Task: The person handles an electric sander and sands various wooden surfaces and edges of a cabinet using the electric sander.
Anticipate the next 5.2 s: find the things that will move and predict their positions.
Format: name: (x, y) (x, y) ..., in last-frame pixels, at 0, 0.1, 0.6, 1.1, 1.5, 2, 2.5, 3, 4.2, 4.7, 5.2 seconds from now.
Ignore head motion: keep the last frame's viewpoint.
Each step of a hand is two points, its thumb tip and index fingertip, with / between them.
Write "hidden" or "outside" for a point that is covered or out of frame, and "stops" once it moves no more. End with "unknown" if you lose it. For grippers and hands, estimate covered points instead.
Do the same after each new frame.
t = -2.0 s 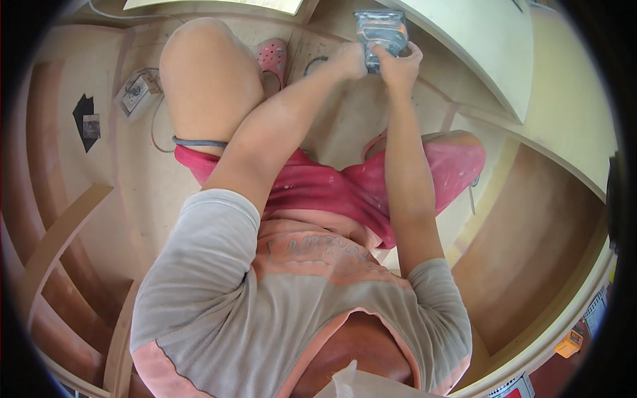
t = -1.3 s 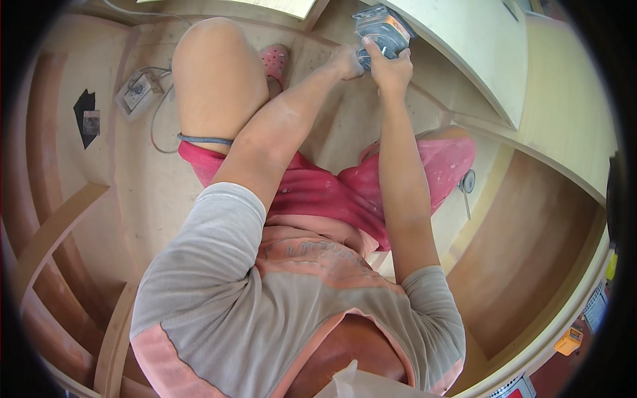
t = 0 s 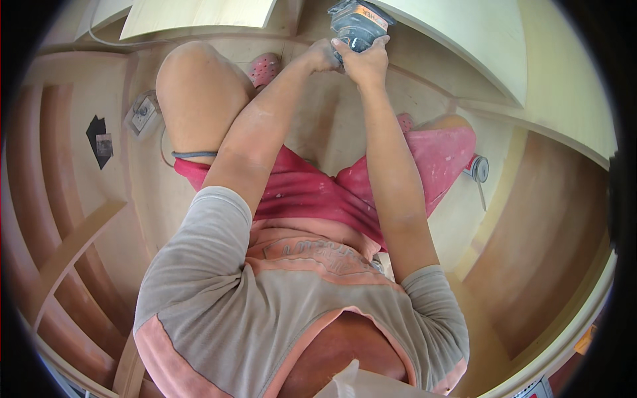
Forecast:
gray and orange corded electric sander: (358, 27) (352, 25) (372, 47) (384, 34) (332, 16) (333, 15) (334, 21) (386, 33) (474, 74) (493, 108) (493, 117)
left hand: (343, 70)/(342, 59) (340, 70)/(339, 58) (346, 79)/(345, 66) (363, 65)/(363, 57) (322, 55)/(323, 48) (329, 61)/(331, 55) (320, 74)/(323, 63) (363, 76)/(361, 64) (325, 159)/(346, 137) (233, 144)/(233, 140) (222, 210)/(219, 205)
right hand: (333, 43)/(390, 41) (329, 42)/(386, 39) (364, 61)/(377, 52) (368, 53)/(416, 53) (306, 41)/(365, 21) (301, 47)/(327, 15) (306, 48)/(333, 19) (369, 52)/(408, 41) (475, 82)/(478, 105) (498, 120)/(494, 120) (494, 127)/(495, 132)

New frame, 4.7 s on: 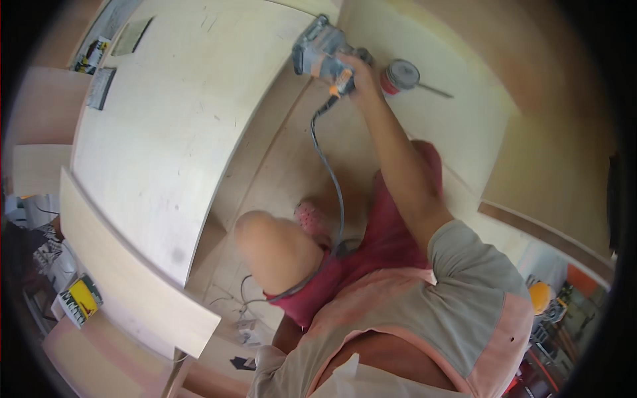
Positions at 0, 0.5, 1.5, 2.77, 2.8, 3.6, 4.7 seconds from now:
gray and orange corded electric sander: (326, 56) (338, 60) (255, 34) (227, 51) (231, 48) (235, 26) (238, 20)
left hand: (303, 286)/(299, 284) (346, 316)/(342, 315) (199, 257)/(188, 261) (219, 52)/(199, 10) (223, 53)/(202, 10) (236, 25)/outside (232, 24)/(215, 2)
right hand: (342, 54)/(343, 55) (350, 67)/(358, 61) (252, 18)/(220, 5) (321, 16)/(311, 1) (340, 26)/(330, 11) (329, 106)/(323, 91) (323, 112)/(319, 99)

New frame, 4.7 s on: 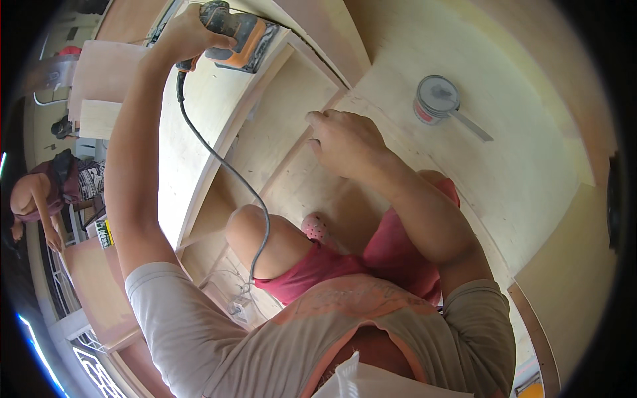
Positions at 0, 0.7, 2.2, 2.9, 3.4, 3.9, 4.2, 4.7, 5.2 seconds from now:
gray and orange corded electric sander: (236, 35) (242, 41) (234, 46) (232, 44) (223, 61) (223, 54) (220, 51) (228, 66) (266, 92)
left hand: (224, 41)/(211, 19) (229, 52)/(228, 1) (217, 61)/(217, 17) (219, 55)/(214, 16) (207, 72)/(194, 38) (211, 69)/(197, 32) (212, 56)/(201, 24) (221, 69)/(199, 44) (286, 125)/(256, 89)
right hand: (315, 143)/(317, 125) (306, 149)/(309, 137) (315, 147)/(312, 139) (314, 151)/(312, 143) (313, 151)/(311, 139) (312, 151)/(307, 134) (311, 149)/(306, 132) (276, 148)/(275, 105) (253, 113)/(287, 86)

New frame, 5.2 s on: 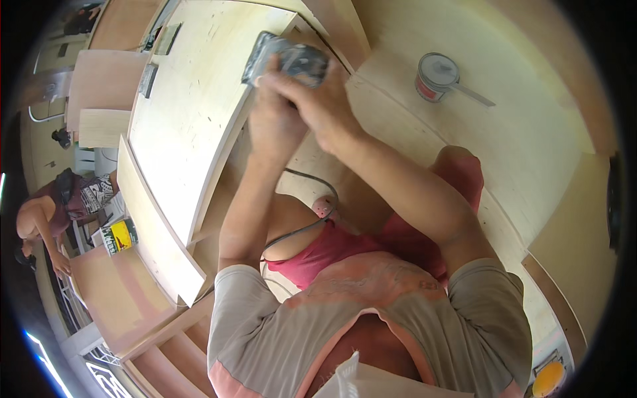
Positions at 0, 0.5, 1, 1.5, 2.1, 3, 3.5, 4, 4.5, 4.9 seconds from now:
gray and orange corded electric sander: (286, 63) (299, 56) (306, 50) (309, 48) (284, 59) (308, 62) (311, 61) (298, 70) (294, 69) (277, 81)
left hand: (305, 95)/(276, 60) (315, 116)/(304, 98) (254, 97)/(229, 88) (253, 99)/(234, 88) (232, 132)/(201, 110) (233, 127)/(202, 108) (322, 232)/(309, 202) (252, 218)/(242, 210) (217, 177)/(206, 178) (240, 172)/(231, 164)
right hand: (275, 79)/(304, 59) (310, 69)/(321, 59) (315, 59)/(340, 53) (317, 60)/(340, 53) (296, 88)/(322, 46) (322, 92)/(336, 56) (320, 85)/(346, 53) (304, 82)/(330, 66) (302, 90)/(326, 66) (284, 108)/(313, 68)

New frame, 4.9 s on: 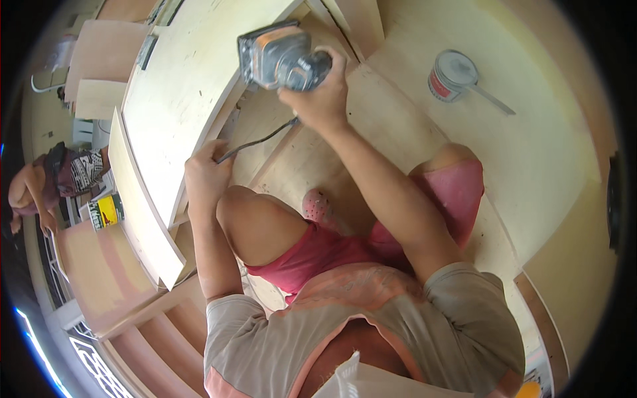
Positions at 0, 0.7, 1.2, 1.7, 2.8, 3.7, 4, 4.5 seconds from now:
gray and orange corded electric sander: (282, 59) (330, 47) (321, 45) (323, 30) (326, 28) (322, 30) (312, 27) (302, 25)
left hand: (233, 153)/(224, 144) (277, 142)/(262, 126) (214, 108)/(199, 96) (191, 88)/(176, 92) stops
right hand: (286, 88)/(323, 49) (337, 61)/(359, 52) (328, 57)/(355, 46) (333, 43)/(361, 36) (333, 39)/(352, 34) (331, 40)/(360, 41) (318, 41)/(356, 32) (312, 59)/(334, 13)

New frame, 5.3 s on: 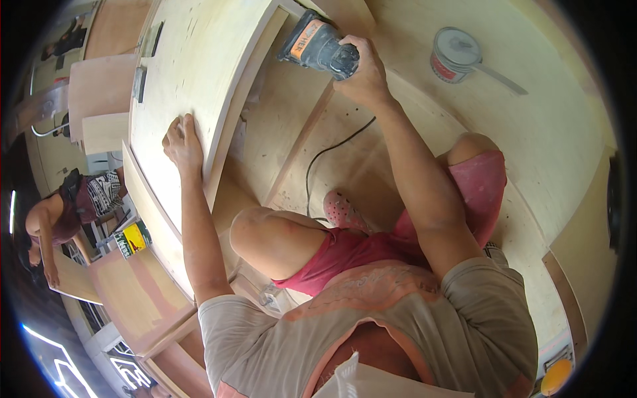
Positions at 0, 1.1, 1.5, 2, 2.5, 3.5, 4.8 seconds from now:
gray and orange corded electric sander: (320, 46) (331, 52) (320, 45) (338, 60) stops
left hand: (188, 117)/(176, 120) (188, 114)/(175, 119) (186, 117)/(175, 121) (182, 121)/(172, 124) (177, 125)/(171, 127) stops
right hand: (338, 77)/(344, 41) (340, 66)/(361, 53) (327, 58)/(353, 47) (346, 73)/(367, 64) (339, 71)/(364, 63) (344, 67)/(364, 64) (338, 68)/(359, 66)

